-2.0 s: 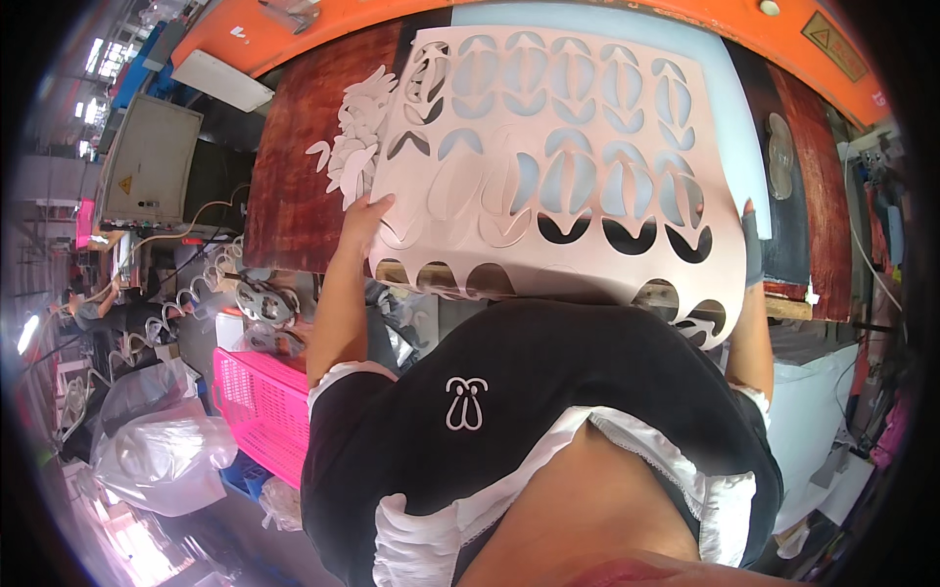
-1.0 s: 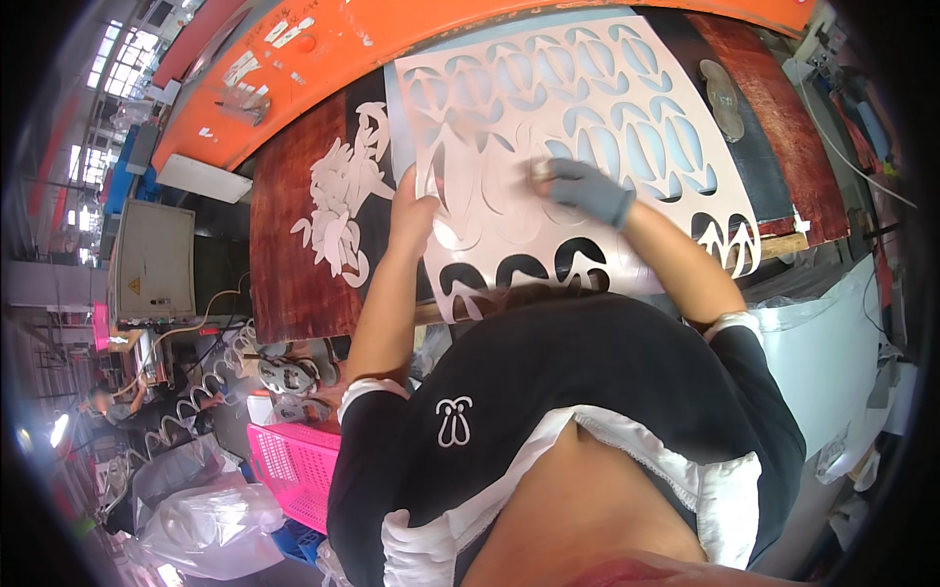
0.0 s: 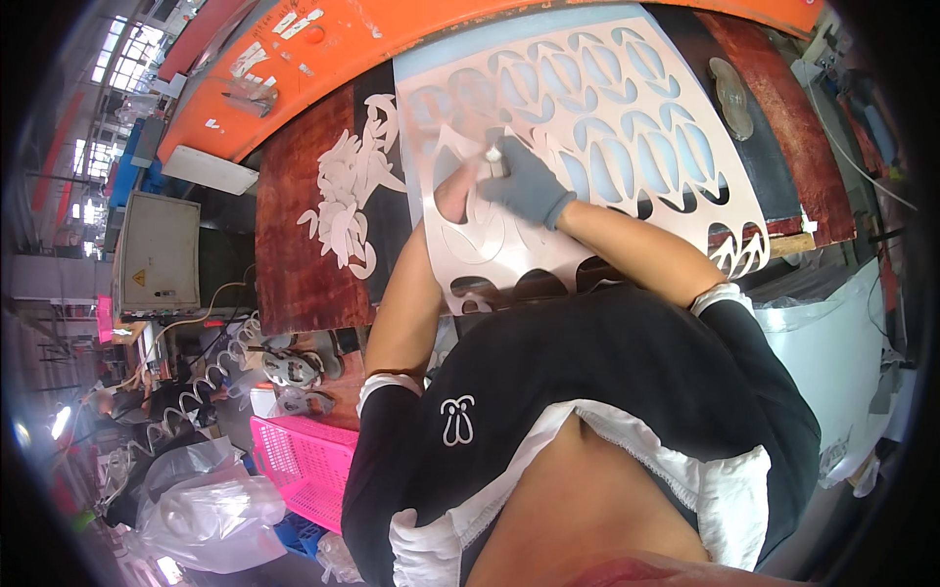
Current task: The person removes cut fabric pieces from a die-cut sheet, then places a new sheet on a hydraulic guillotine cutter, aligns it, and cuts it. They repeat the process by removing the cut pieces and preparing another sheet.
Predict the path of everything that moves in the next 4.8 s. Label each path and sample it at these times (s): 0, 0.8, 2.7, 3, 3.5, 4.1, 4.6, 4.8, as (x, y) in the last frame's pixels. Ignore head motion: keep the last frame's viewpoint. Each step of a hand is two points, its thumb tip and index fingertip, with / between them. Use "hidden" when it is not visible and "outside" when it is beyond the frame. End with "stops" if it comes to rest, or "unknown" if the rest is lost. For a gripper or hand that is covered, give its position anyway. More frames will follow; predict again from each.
perforated pink die-cut sheet: (573, 154) (578, 153) (589, 162) (584, 161) (589, 162) (591, 170) (585, 163) (581, 168)
right hand: (482, 189)/(489, 159) (499, 185)/(498, 169) (537, 189)/(545, 181) (537, 190)/(537, 182) (566, 157)/(555, 131) (565, 136)/(568, 108) (572, 132)/(576, 104) (557, 229)/(543, 193)

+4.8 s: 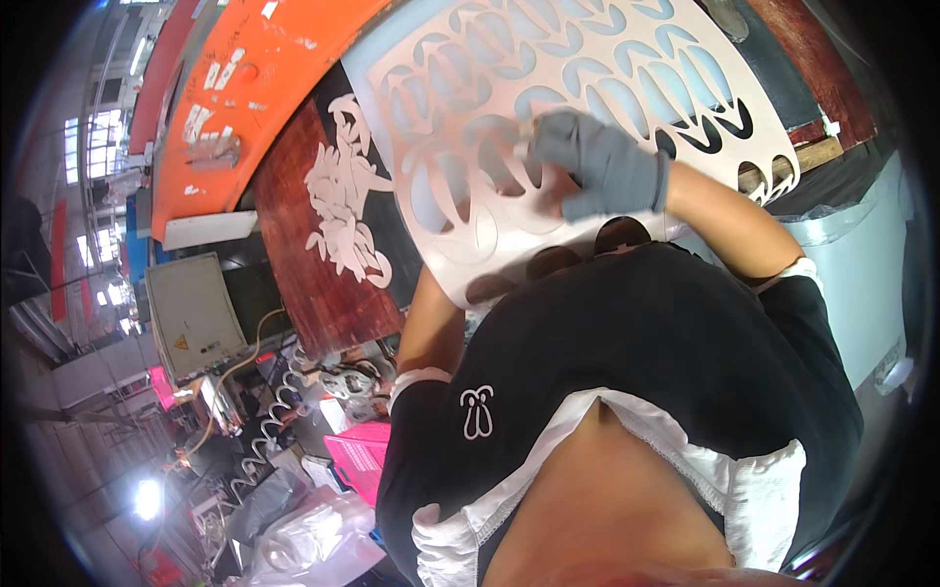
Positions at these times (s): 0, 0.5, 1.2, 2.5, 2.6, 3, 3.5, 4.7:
perforated pink die-cut sheet: (570, 125) (570, 109) (575, 98) (577, 83) (579, 84) (584, 81) (580, 91) (577, 133)
V-shaped pink cut piece: (470, 252) (470, 252) (470, 252) (447, 245) (369, 252) (332, 221) hidden hidden
right hand: (562, 199)/(535, 165) (533, 201)/(507, 176) (543, 157)/(519, 147) (526, 176)/(518, 162) (524, 184)/(518, 166) (533, 186)/(512, 152) (728, 85)/(737, 68) (822, 114)/(810, 99)

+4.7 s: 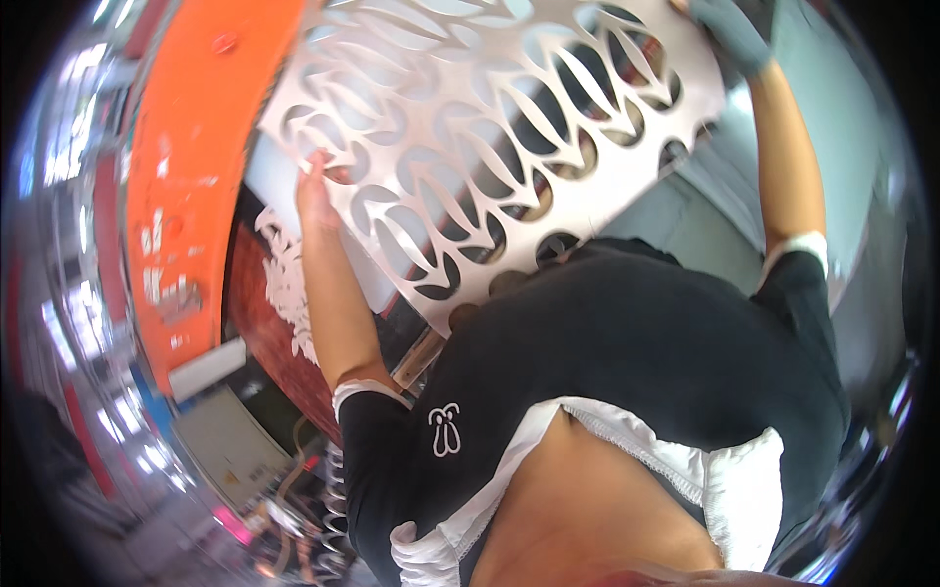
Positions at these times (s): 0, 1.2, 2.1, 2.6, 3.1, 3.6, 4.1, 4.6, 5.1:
perforated pink die-cut sheet: (485, 139) (647, 178) (729, 438) (712, 416) (712, 416) (712, 416) (712, 416) hidden hidden
left hand: (314, 152)/(323, 150) (617, 194)/(593, 208) (785, 414)/(786, 428) (713, 331)/(718, 317) (737, 290)/(737, 276) (848, 242)/(856, 232) (820, 223)/(819, 192) (817, 243)/(810, 211) (815, 250)/(815, 215)
right hand: outside (738, 361)/(744, 348) (666, 558)/(667, 556) (609, 429)/(608, 425) (731, 419)/(730, 417) (796, 372)/(791, 371) (793, 371)/(790, 371) (847, 357)/(844, 358) (837, 355)/(834, 355)

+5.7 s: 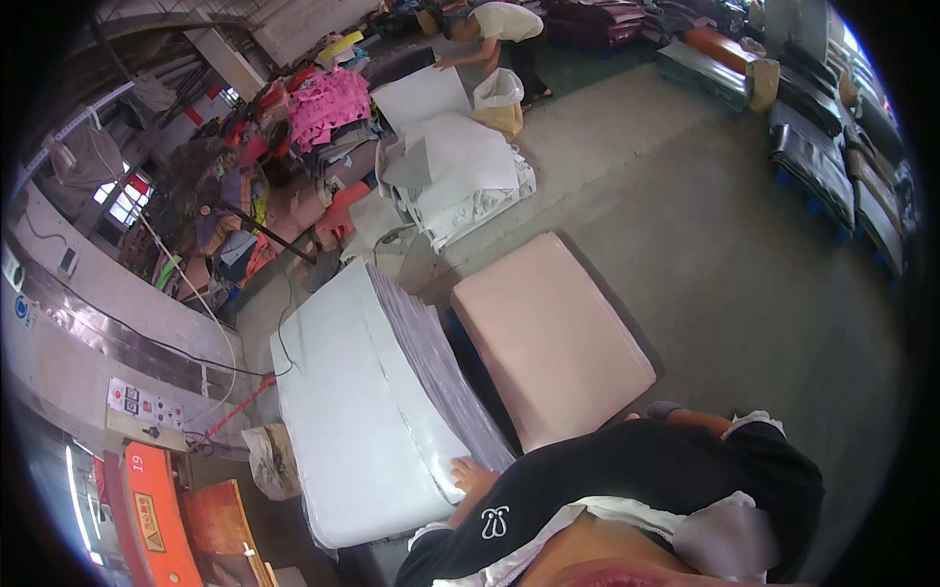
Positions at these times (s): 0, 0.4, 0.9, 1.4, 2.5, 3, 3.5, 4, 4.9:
left hand: (493, 471)/(457, 460) (494, 470)/(458, 459) (497, 474)/(457, 460) (497, 472)/(457, 459) (497, 474)/(467, 459) (494, 466)/(470, 450) (498, 470)/(466, 455) (494, 474)/(465, 457) (639, 374)/(630, 372)
right hand: (645, 426)/(649, 423) (648, 422)/(651, 417) (636, 424)/(643, 419) (634, 421)/(641, 414) (415, 578)/(397, 557) (408, 506)/(403, 488) (432, 458)/(428, 438) (473, 419)/(470, 395) (691, 319)/(688, 317)

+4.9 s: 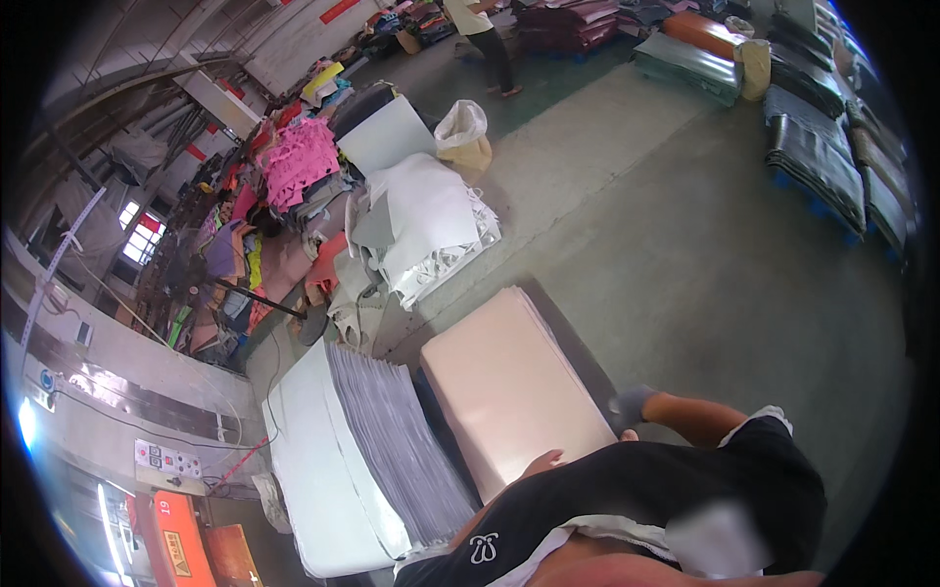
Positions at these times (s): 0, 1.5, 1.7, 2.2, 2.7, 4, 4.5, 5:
uncut pink sheet: (511, 389) (518, 418) (517, 424) (510, 398) (489, 390) outside outside outside
left hand: (563, 468)/(560, 459) (579, 545)/(562, 524) (574, 541)/(557, 521) (569, 533)/(554, 515) (485, 468)/(496, 459) outside outside outside
right hand: (617, 423)/(619, 415) (608, 453)/(617, 448) (599, 450)/(608, 450) (552, 459)/(557, 461) (502, 431)/(508, 438) (491, 563)/(509, 568) outside outside

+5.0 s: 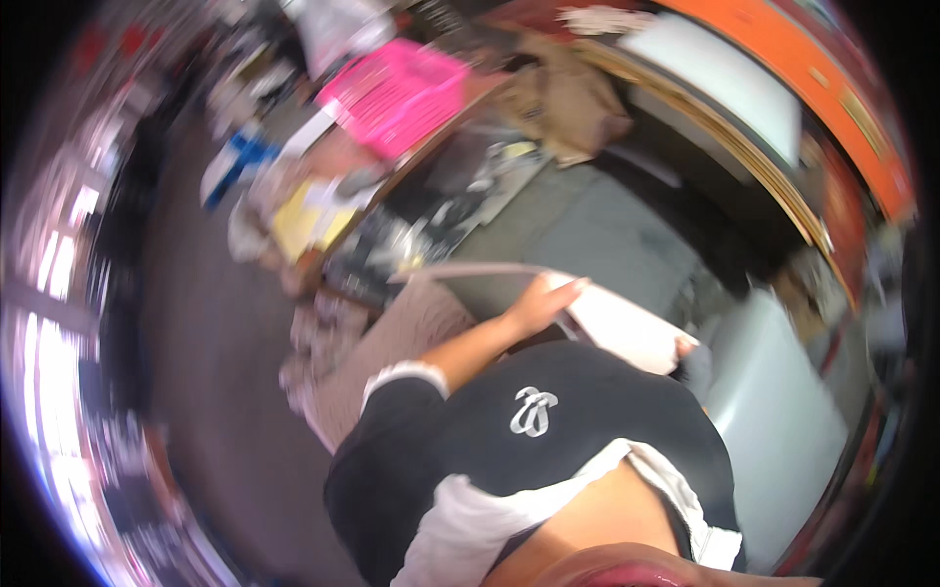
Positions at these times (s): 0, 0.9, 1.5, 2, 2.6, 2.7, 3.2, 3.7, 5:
uncut pink sheet: (573, 305) (676, 69) (715, 112) (722, 139) stops
V-shaped pink cut piece: hidden hidden hidden (594, 27) outside outside outside outside (599, 17)
left hand: (581, 286)/(588, 298) (708, 53)/(712, 56) (677, 84)/(676, 73) (611, 42)/(604, 31) outside/(635, 2) outside outside outside (603, 25)/(606, 19)
right hand: (681, 342)/(673, 346) (807, 133)/(786, 123) (770, 129)/(778, 130) (762, 128)/(772, 125) stops

